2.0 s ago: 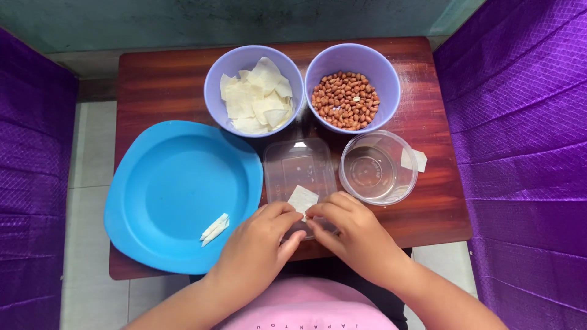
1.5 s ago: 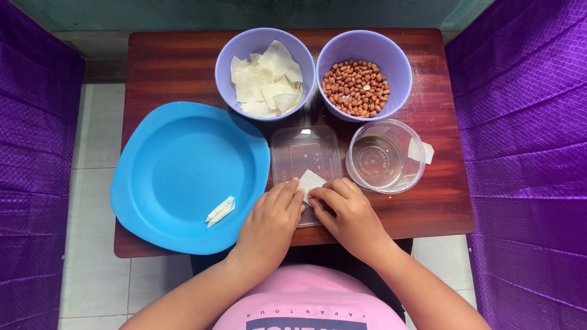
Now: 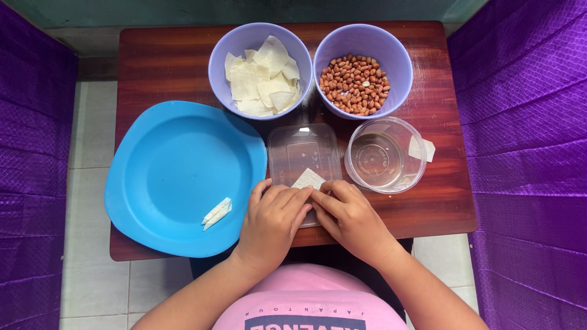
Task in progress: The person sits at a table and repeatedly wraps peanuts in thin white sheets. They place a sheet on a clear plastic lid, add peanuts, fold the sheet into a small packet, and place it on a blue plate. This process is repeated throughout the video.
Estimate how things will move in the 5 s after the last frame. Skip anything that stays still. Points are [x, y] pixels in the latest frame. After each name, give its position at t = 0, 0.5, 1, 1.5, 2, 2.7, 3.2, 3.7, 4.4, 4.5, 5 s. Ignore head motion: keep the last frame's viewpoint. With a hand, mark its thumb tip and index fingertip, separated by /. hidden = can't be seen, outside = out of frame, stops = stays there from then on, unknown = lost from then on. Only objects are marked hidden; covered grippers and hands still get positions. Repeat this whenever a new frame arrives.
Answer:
left hand: [308, 203]/[311, 190] [301, 201]/[309, 187] [301, 200]/[310, 187] [296, 203]/[310, 191] [301, 205]/[305, 204] [299, 206]/[305, 198] [304, 203]/[306, 197] [303, 205]/[306, 195] [307, 204]/[303, 196] stops

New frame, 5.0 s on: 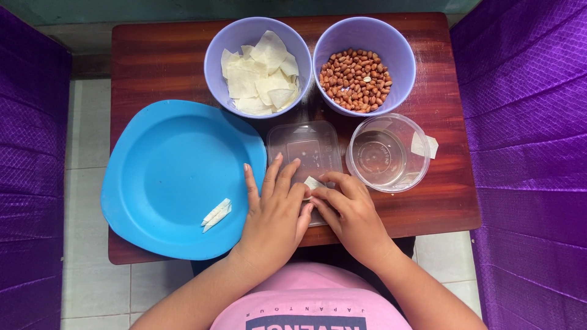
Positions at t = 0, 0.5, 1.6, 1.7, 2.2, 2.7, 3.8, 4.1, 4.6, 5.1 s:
right hand: [316, 201]/[314, 191] [315, 200]/[316, 195] [313, 195]/[313, 191] [313, 196]/[311, 191] [314, 199]/[311, 192] [313, 194]/[313, 190] [316, 197]/[312, 192] [349, 193]/[351, 178] [367, 179]/[374, 182] [366, 178]/[373, 172]

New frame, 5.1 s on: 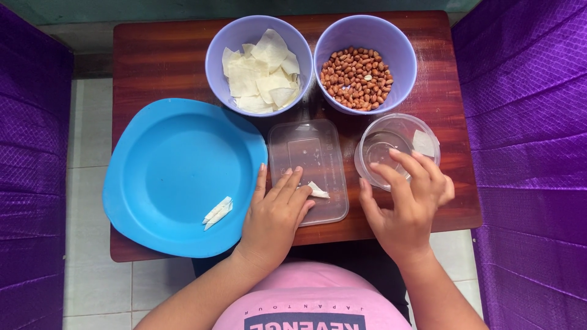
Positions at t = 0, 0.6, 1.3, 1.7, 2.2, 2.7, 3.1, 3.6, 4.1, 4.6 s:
left hand: [316, 200]/[310, 190] [312, 200]/[308, 189] [308, 196]/[307, 187] [307, 194]/[306, 186] [308, 191]/[304, 185] [308, 192]/[307, 185] [308, 191]/[305, 185] [305, 189]/[301, 183] [305, 192]/[304, 186] [310, 198]/[311, 186]
right hand: [367, 177]/[374, 170] [325, 196]/[308, 184] [318, 195]/[314, 176] [318, 193]/[311, 177] [316, 193]/[314, 187] [316, 191]/[314, 186] [316, 191]/[314, 185] [315, 192]/[314, 187] [315, 191]/[314, 186] [317, 198]/[317, 192]

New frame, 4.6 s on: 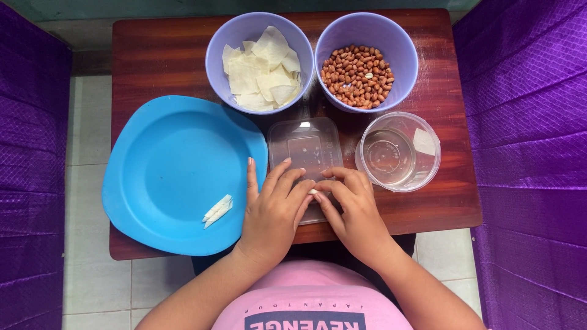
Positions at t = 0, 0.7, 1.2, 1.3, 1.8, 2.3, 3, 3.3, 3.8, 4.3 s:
white wrapper sheet for peanuts: [313, 192] [301, 216] [289, 220] [276, 221] [212, 216] [210, 206] [214, 206] stops
left hand: [310, 195]/[311, 184] [310, 222]/[311, 215] [291, 229]/[294, 212] [277, 228]/[280, 213] [204, 221]/[206, 214] [200, 211]/[201, 204] [207, 209]/[207, 206] [207, 208]/[208, 205] [208, 211]/[207, 205] [218, 181]/[218, 173]
right hand: [318, 195]/[317, 190] [318, 222]/[311, 208] [301, 224]/[293, 212] [289, 226]/[278, 214] [214, 219]/[215, 212] [211, 206]/[214, 201] [217, 204]/[221, 198] [220, 203]/[222, 198] [225, 204]/[225, 198] [247, 156]/[240, 148]

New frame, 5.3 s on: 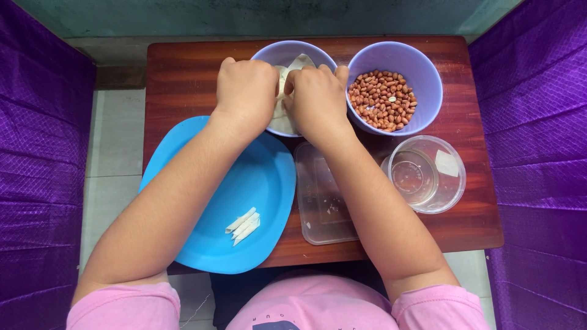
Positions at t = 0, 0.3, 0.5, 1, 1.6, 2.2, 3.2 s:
white wrapper sheet for peanuts: hidden [283, 81] [285, 80] [333, 218] [334, 211] [337, 219] [340, 201]
left hand: [255, 92]/[266, 99] [278, 85]/[273, 87] [278, 79]/[282, 71] [321, 214]/[330, 209] [318, 223]/[321, 224] [324, 217]/[323, 208] [327, 230]/[334, 209]
right hand: [291, 98]/[290, 96] [292, 88]/[293, 90] [296, 83]/[299, 84] [342, 212]/[332, 200] [351, 221]/[346, 218] [349, 215]/[343, 201] [348, 224]/[344, 211]

